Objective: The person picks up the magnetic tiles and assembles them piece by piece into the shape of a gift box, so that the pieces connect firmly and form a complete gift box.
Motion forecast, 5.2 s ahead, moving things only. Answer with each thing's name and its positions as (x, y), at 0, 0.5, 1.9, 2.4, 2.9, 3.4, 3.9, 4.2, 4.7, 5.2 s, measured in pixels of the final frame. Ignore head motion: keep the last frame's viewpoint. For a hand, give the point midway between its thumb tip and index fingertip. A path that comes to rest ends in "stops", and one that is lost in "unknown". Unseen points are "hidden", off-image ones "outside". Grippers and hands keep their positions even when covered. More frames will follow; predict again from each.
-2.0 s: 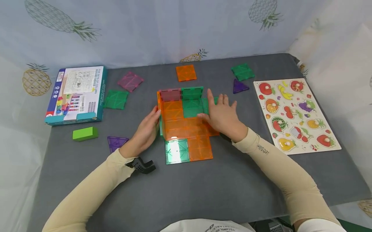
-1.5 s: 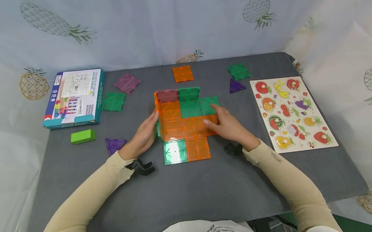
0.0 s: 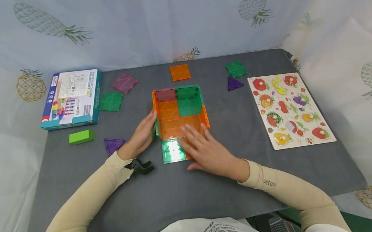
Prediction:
green square magnetic tile: (111, 102) (111, 102) (111, 102) (111, 102) (111, 102) (114, 100) (121, 101) (121, 106) (121, 109) (130, 93)
pink-purple square magnetic tile: (124, 83) (124, 83) (124, 83) (124, 83) (124, 83) (124, 83) (127, 86) (127, 92) stops
left hand: (154, 108) (155, 109) (152, 108) (153, 109) (137, 100) (117, 100) (120, 102) (120, 106) (123, 107) (126, 94)
right hand: (183, 153) (180, 159) (195, 113) stops

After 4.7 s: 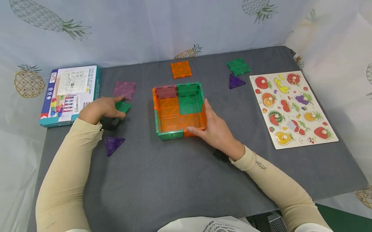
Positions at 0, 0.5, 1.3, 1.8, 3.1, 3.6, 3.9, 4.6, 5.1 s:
green square magnetic tile: (121, 106) (130, 91) (164, 89) (166, 93) stops
pink-purple square magnetic tile: (124, 91) (124, 90) (124, 89) (124, 89) (124, 89) (124, 89) (128, 87) (168, 81) (187, 91)
left hand: (123, 105) (126, 92) (161, 91) (163, 96) (143, 82) (124, 95) (126, 90) (162, 87) (181, 97)

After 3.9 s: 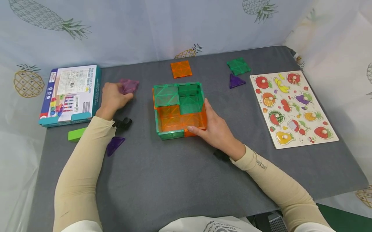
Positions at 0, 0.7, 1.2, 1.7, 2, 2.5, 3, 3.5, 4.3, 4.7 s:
pink-purple square magnetic tile: (128, 86) (169, 81) (188, 90) (190, 92) stops
orange square magnetic tile: (181, 69) (181, 69) (181, 69) (181, 69) (181, 69) (181, 69) (181, 69) (181, 69) (180, 70) (173, 74)
left hand: (126, 90) (163, 86) (181, 96) (184, 98) (185, 98) (187, 97) (169, 76) (170, 68) (176, 74) (169, 74)

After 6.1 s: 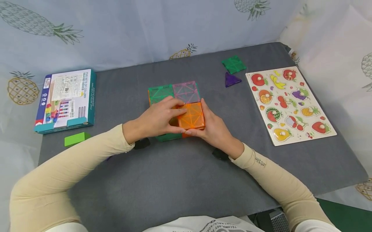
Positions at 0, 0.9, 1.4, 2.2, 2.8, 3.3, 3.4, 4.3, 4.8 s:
green square magnetic tile: (234, 64) (234, 64) (234, 64) (234, 64) (229, 63) (229, 55) (214, 46) (164, 121) (165, 118)
left hand: (186, 122) (189, 119) (168, 103) (158, 118) stops
right hand: (194, 115) (194, 114) (194, 111) (196, 108) (229, 60) (228, 55) (212, 50) (163, 126) (171, 118)

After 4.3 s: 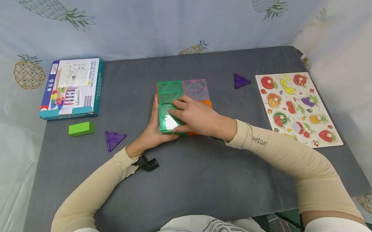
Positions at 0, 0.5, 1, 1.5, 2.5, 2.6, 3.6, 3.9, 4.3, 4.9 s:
orange and green magnetic tile box: (185, 108) (185, 108) (186, 108) (185, 105) (183, 97) stops
green square magnetic tile: (170, 92) (170, 92) (170, 92) (171, 89) (169, 80) stops
pink-purple square magnetic tile: (196, 90) (196, 90) (196, 90) (195, 87) (192, 78) stops
orange square magnetic tile: (202, 108) (202, 108) (202, 108) (201, 110) (196, 101) stops
green square magnetic tile: (172, 117) (173, 115) (173, 116) (173, 112) (170, 103) stops
purple triangular magnetic tile: (241, 81) (241, 81) (241, 81) (241, 81) (241, 81) (241, 81) (236, 81) (235, 80) (234, 79) (198, 81)
left hand: (165, 115) (165, 114) (166, 114) (165, 111) (153, 106) (141, 112) (119, 137) (118, 137) (116, 134) (113, 135)
right hand: (170, 122) (179, 115) (206, 111) (197, 115) (209, 98) (221, 93) (240, 81) (237, 82) (237, 82) (204, 85)

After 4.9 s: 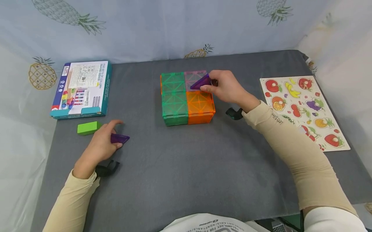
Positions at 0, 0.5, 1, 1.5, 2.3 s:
purple triangular magnetic tile: (119, 139) (130, 104) (174, 85) stops
left hand: (119, 134) (128, 102) (169, 82) (170, 82) (172, 106)
right hand: (208, 87) (202, 90) (202, 90) (204, 86) (202, 105)

